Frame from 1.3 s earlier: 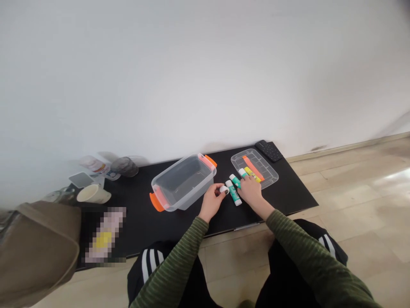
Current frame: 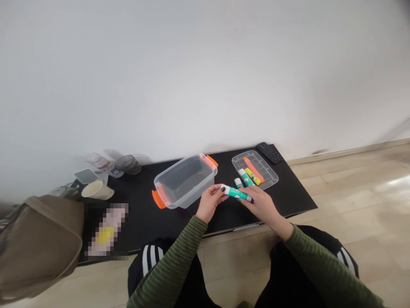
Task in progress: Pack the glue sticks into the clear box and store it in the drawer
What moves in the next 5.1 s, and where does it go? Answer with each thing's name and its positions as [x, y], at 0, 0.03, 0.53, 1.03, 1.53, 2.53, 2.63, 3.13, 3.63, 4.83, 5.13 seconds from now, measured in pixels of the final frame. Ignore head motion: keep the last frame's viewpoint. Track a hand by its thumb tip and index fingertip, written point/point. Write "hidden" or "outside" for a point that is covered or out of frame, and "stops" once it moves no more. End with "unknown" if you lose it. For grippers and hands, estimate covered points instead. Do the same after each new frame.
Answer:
clear plastic box with orange latches: [186, 181] [186, 181] [186, 181] [192, 190] [197, 198] [209, 205] [208, 202] stops
green and white glue stick: [236, 193] [236, 193] [236, 196] [237, 190] [206, 193] [198, 222] stops
green and white glue stick: [240, 184] [240, 184] [240, 184] [240, 184] [240, 184] [240, 184] [241, 185] [245, 190] [253, 179] [200, 218] [201, 217]
right hand: [244, 199]/[239, 190] [243, 199]/[239, 190] [240, 203]/[236, 196] [239, 197]/[237, 195] [209, 205]/[208, 196] [212, 200]/[210, 198] [233, 189]/[229, 189] [245, 194]/[247, 192] [249, 188]/[250, 186] [220, 177]/[218, 177] [250, 176]/[251, 175]

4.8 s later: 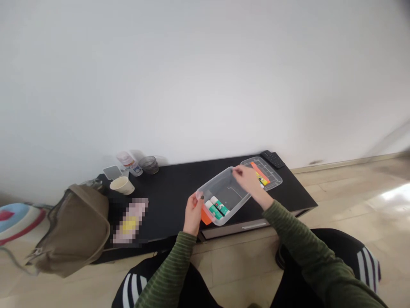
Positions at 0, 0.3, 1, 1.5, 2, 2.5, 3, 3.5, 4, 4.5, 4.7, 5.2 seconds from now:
clear plastic box with orange latches: [224, 196] [226, 196] [226, 196] [226, 196] [227, 196] [227, 196] [228, 194] [229, 194] [231, 193] stops
green and white glue stick: [213, 210] [214, 210] [214, 210] [214, 210] [214, 211] [214, 210] [216, 207] [218, 206] [218, 205] [217, 203] stops
green and white glue stick: [220, 206] [219, 206] [220, 206] [220, 206] [220, 206] [220, 205] [221, 204] [223, 203] [224, 202] [223, 200] stops
green and white glue stick: [255, 181] [255, 181] [255, 162] [224, 196] [224, 202] [226, 202] [226, 200] [228, 200] [228, 198] stops
yellow highlighter: [263, 181] [263, 181] [263, 181] [263, 181] [263, 181] [263, 181] [257, 175] [234, 185] [235, 195] [237, 193] [242, 190] [246, 188]
left hand: [203, 196]/[201, 192] [203, 196]/[201, 192] [203, 196]/[201, 192] [203, 196]/[201, 192] [204, 196]/[201, 192] [204, 196]/[201, 191] [205, 193]/[204, 189] [207, 190]/[206, 186] [208, 190]/[207, 186] [208, 187]/[204, 186] stops
right hand: [235, 174]/[232, 175] [258, 177]/[258, 177] [255, 169]/[256, 169] [230, 200]/[230, 195] [230, 205]/[227, 200] [258, 168]/[258, 169] [260, 178]/[262, 179] [237, 184]/[239, 186] [239, 199]/[237, 195] [267, 174]/[264, 174] [266, 191]/[263, 188] [265, 187]/[260, 188]

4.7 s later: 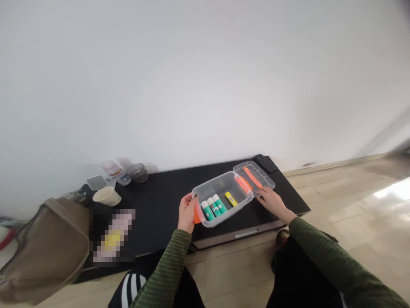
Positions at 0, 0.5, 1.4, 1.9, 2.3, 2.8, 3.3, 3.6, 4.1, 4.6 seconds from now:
clear lid with orange handle: [254, 178] [254, 176] [254, 173] [247, 151] [226, 185] [226, 190] stops
green and white glue stick: [220, 204] [220, 204] [220, 203] [220, 201] [221, 201] [223, 203] [229, 202] [230, 201] stops
left hand: [197, 195]/[194, 195] [197, 193]/[193, 194] [197, 191]/[194, 192] [198, 187]/[199, 187] [196, 187]/[199, 190] [203, 192]/[201, 186] [206, 199]/[202, 194] [206, 201]/[202, 194] [205, 198]/[201, 191] [204, 198]/[201, 190]
right hand: [258, 197]/[256, 194] [257, 193]/[252, 194] [256, 188]/[255, 190] [282, 152]/[279, 153] [242, 164]/[243, 167] [240, 169]/[240, 175] [243, 183]/[244, 177] [243, 184]/[242, 185] [244, 188]/[244, 179] [245, 188]/[242, 179]

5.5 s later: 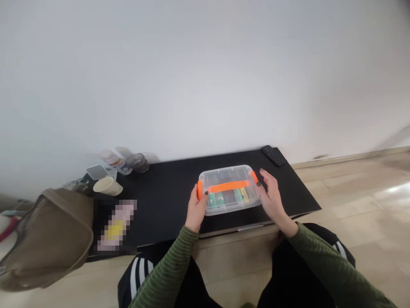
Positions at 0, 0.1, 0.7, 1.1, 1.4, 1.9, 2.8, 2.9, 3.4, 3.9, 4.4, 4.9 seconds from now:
clear plastic box with orange latches: [229, 192] [230, 192] [227, 195] [224, 201] [224, 205] [240, 249] [229, 251] [228, 252] [229, 245] hidden hidden hidden
clear lid with orange handle: [229, 186] [229, 186] [226, 189] [223, 195] [223, 198] [239, 241] [229, 245] [228, 246] [229, 238] hidden hidden hidden
green and white glue stick: [212, 200] [213, 201] [210, 206] [206, 214] [205, 218] [219, 252] hidden hidden hidden hidden hidden hidden
green and white glue stick: [220, 199] [221, 200] [217, 204] [214, 211] [214, 216] [228, 249] hidden hidden hidden hidden hidden hidden
green and white glue stick: [238, 196] [238, 197] [234, 199] [231, 206] [229, 211] [237, 247] hidden hidden hidden hidden hidden hidden
yellow highlighter: [244, 194] [244, 195] [241, 197] [237, 204] [235, 208] [246, 247] hidden hidden hidden hidden hidden hidden
light-colored drawer with metal handle: [250, 228] [250, 228] [251, 235] [252, 240] outside outside outside outside [266, 266] [256, 235] [260, 242] [260, 242]
left hand: [206, 191]/[200, 182] [206, 191]/[200, 183] [205, 203]/[205, 196] [201, 209]/[201, 202] [201, 215]/[202, 208] [209, 259]/[207, 242] [222, 279]/[223, 265] [243, 299]/[248, 306] [244, 282]/[251, 290] [235, 243]/[240, 236] outside/[246, 300] [212, 242]/[204, 204]
right hand: [259, 188]/[259, 175] [262, 197]/[259, 187] unknown

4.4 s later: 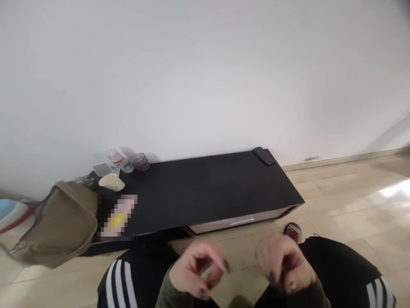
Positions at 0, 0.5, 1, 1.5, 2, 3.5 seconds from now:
light-colored drawer with metal handle: [242, 221] [242, 221] [242, 221] [242, 224] [242, 228] [232, 263]
left hand: [205, 288]/[223, 257] [200, 219]/[195, 192] [227, 237]/[226, 213] [227, 236]/[226, 212] [226, 237]/[227, 214] [239, 291]/[243, 297]
right hand: [277, 282]/[261, 264] [250, 204]/[247, 181] [239, 225]/[242, 226] [241, 222]/[245, 221] [243, 232]/[248, 231] [282, 231]/[294, 234]

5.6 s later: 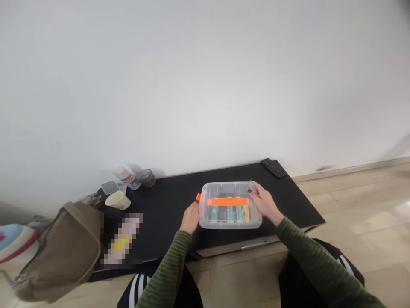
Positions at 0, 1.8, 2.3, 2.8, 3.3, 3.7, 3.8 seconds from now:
clear plastic box with orange latches: [229, 208] [209, 194] [208, 193] [203, 192] stops
clear lid with orange handle: [229, 202] [263, 184] stops
green and white glue stick: hidden [193, 210] [193, 210] [193, 202] stops
green and white glue stick: hidden hidden [201, 196] [232, 205] [244, 197] [238, 215] [239, 219]
green and white glue stick: hidden [209, 197] [203, 190] [235, 198] [247, 191] [237, 208] [236, 210]
yellow highlighter: [246, 212] hidden hidden [217, 188] [218, 186] stops
right hand: [251, 192]/[249, 182] [209, 196]/[209, 195] [206, 198]/[205, 187] [236, 213]/[235, 201] [246, 205]/[246, 195] [239, 221]/[235, 209] [238, 221]/[235, 210]

